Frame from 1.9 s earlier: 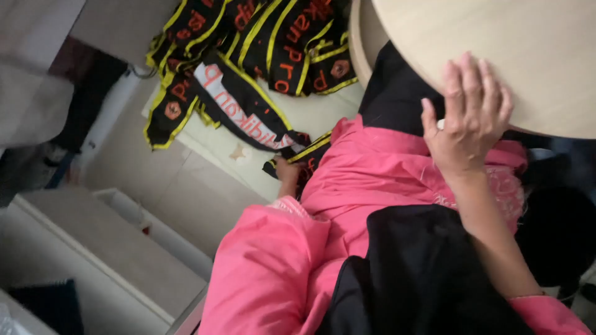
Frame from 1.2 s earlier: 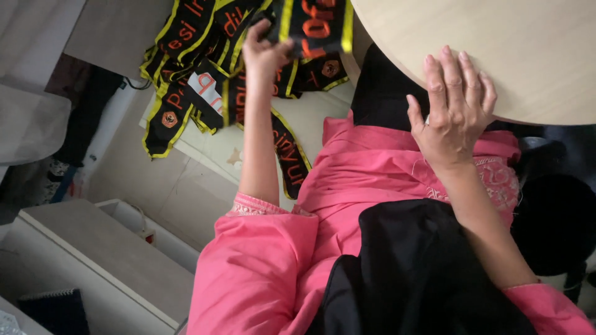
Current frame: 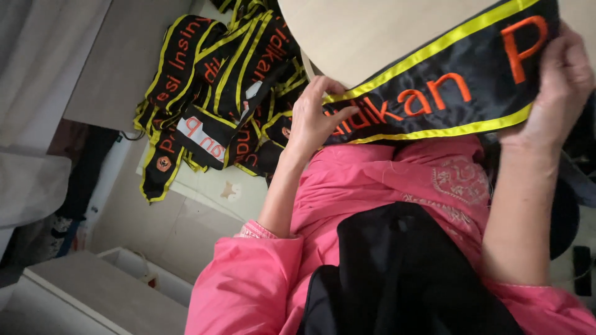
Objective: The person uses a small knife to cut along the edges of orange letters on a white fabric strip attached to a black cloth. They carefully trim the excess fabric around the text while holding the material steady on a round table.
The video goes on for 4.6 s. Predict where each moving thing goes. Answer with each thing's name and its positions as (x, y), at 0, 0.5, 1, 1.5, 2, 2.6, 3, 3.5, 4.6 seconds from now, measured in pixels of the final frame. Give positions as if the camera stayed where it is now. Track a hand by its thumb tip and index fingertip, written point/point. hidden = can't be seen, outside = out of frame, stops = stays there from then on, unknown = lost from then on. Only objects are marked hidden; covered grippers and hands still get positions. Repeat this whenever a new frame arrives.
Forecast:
black sash with orange letters, yellow trim and white backing: (410, 102) (445, 102) (520, 84) (583, 137) (481, 19) (471, 40) (456, 37) (458, 35) (448, 45)
black thread snips: hidden hidden hidden outside outside outside outside outside (487, 52)
left hand: (357, 108)/(340, 96) (394, 103)/(383, 111) (464, 79)/(482, 33) (533, 135)/(536, 134) (415, 2)/outside (459, 64)/(477, 36) (449, 28)/(460, 25) (458, 41)/(456, 22) (446, 42)/(444, 41)
right hand: (555, 37)/(543, 25) (576, 68)/outside (484, 110)/(518, 111) outside outside outside outside (524, 1)/outside (476, 60)/(480, 32)

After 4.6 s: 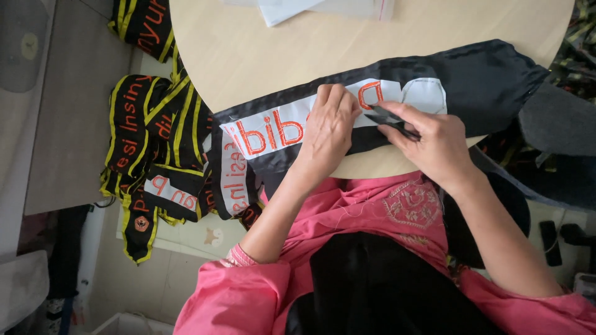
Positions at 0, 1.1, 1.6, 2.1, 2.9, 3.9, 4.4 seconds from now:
black sash with orange letters, yellow trim and white backing: (359, 112) (356, 108) (356, 106) (350, 109) (355, 108) (353, 110) (347, 114)
black thread snips: (391, 120) (388, 113) (385, 111) (389, 114) (400, 106) (388, 119) (399, 96)
left hand: (356, 109)/(354, 109) (354, 107)/(351, 108) (359, 112)/(356, 113) (351, 105)/(350, 105) (357, 111)/(352, 113) (355, 105)/(355, 109) (333, 96)/(338, 97)
right hand: (383, 128)/(380, 105) (374, 118)/(375, 100) (369, 114)/(370, 94) (370, 119)/(370, 100) (388, 111)/(389, 94) (368, 124)/(364, 108) (381, 96)/(380, 80)

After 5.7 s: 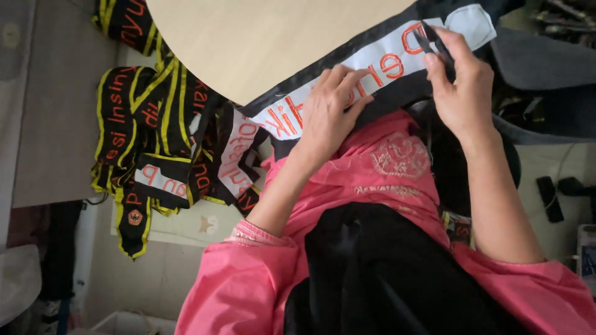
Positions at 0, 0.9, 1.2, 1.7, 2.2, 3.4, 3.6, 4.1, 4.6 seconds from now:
black sash with orange letters, yellow trim and white backing: (361, 82) (352, 90) (347, 93) (343, 92) (343, 91) (357, 83) (358, 84) (354, 86) (351, 87)
black thread snips: (435, 45) (388, 90) (368, 94) (374, 95) (366, 89) (386, 82) (383, 79) (388, 88) (376, 86)
left hand: (371, 95)/(362, 73) (346, 70)/(344, 75) (352, 73)/(351, 79) (349, 71)/(348, 78) (350, 72)/(349, 77) (349, 78)/(345, 85) (352, 79)/(347, 88) (348, 79)/(346, 88) (347, 81)/(348, 80)
right hand: (431, 55)/(431, 32) (389, 101)/(391, 82) (370, 102)/(369, 85) (376, 105)/(377, 86) (367, 96)/(368, 81) (388, 93)/(389, 71) (387, 90)/(387, 71) (390, 98)/(388, 77) (381, 97)/(378, 75)

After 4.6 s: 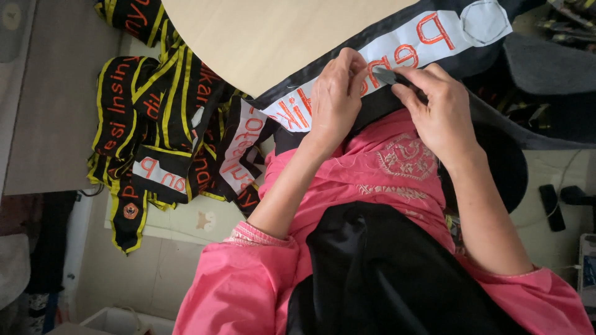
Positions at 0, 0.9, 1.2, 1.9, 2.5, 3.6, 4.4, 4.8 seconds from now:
black thread snips: (391, 78) (388, 87) (384, 82) (376, 82) (387, 73) (385, 87) (390, 49) (387, 64)
left hand: (361, 71)/(362, 71) (358, 69)/(352, 59) (359, 71)/(352, 59) (355, 71)/(350, 54) (359, 68)/(357, 78) (360, 66)/(355, 72) (352, 54)/(351, 63) (349, 54)/(348, 62)
right hand: (396, 90)/(394, 67) (392, 99)/(391, 77) (387, 93)/(389, 70) (377, 91)/(381, 72) (393, 83)/(394, 66) (382, 95)/(380, 74) (390, 56)/(392, 38) (387, 75)/(385, 49)

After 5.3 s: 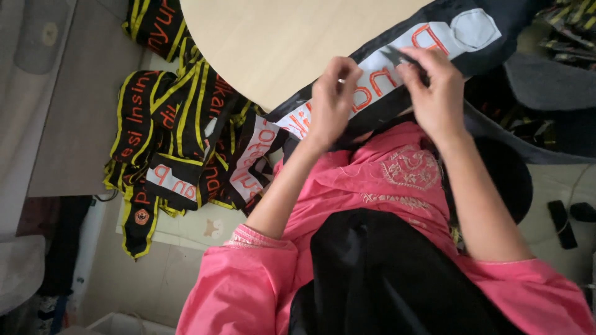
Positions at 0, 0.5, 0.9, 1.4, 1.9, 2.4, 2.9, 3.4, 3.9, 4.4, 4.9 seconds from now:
black sash with orange letters, yellow trim and white backing: (359, 93) (363, 91) (382, 89) (387, 71) (384, 72) (378, 77) (376, 76) (373, 75) (374, 69) (367, 65) (378, 70)
black thread snips: (403, 61) (427, 53) (460, 53) (459, 33) (452, 41) (422, 72) (416, 70) (412, 74) (402, 70) (380, 72) (430, 56)
left hand: (358, 71)/(356, 77) (459, 150)/(478, 139) (379, 126)/(371, 94) (403, 64)/(393, 62) (389, 63)/(386, 63) (395, 61)/(387, 66) (391, 65)/(394, 51) (391, 57)/(388, 39) (390, 50)/(385, 28) (502, 157)/(523, 160) (367, 76)/(384, 70)
right hand: (402, 66)/(400, 50) (423, 55)/(412, 42) (458, 60)/(457, 49) (456, 39)/(447, 29) (442, 45)/(437, 30) (422, 84)/(425, 64) (419, 75)/(420, 58) (413, 82)/(415, 66) (405, 76)/(408, 63) (384, 80)/(388, 66) (429, 65)/(434, 52)

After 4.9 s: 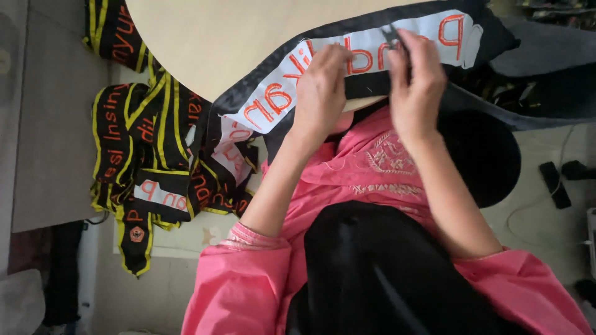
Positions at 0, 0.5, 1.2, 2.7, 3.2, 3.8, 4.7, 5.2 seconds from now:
black sash with orange letters, yellow trim and white backing: (345, 61) (349, 63) (346, 63) (335, 68) (337, 73) stops
black thread snips: (394, 41) (384, 64) (378, 63) (414, 33) (390, 56) (382, 61) (388, 68) (383, 67)
left hand: (334, 68)/(351, 60) (357, 57)/(353, 57) (354, 51)/(349, 57) (334, 101)/(351, 72) (368, 63)/(363, 58) (355, 53)/(355, 62) (361, 57)/(355, 62) (358, 51)/(354, 61)
right hand: (395, 51)/(398, 36) (390, 77)/(388, 55) (385, 72)/(387, 53) (419, 37)/(418, 23) (390, 67)/(393, 48) (387, 72)/(390, 50) (394, 78)/(394, 60) (390, 77)/(391, 60)

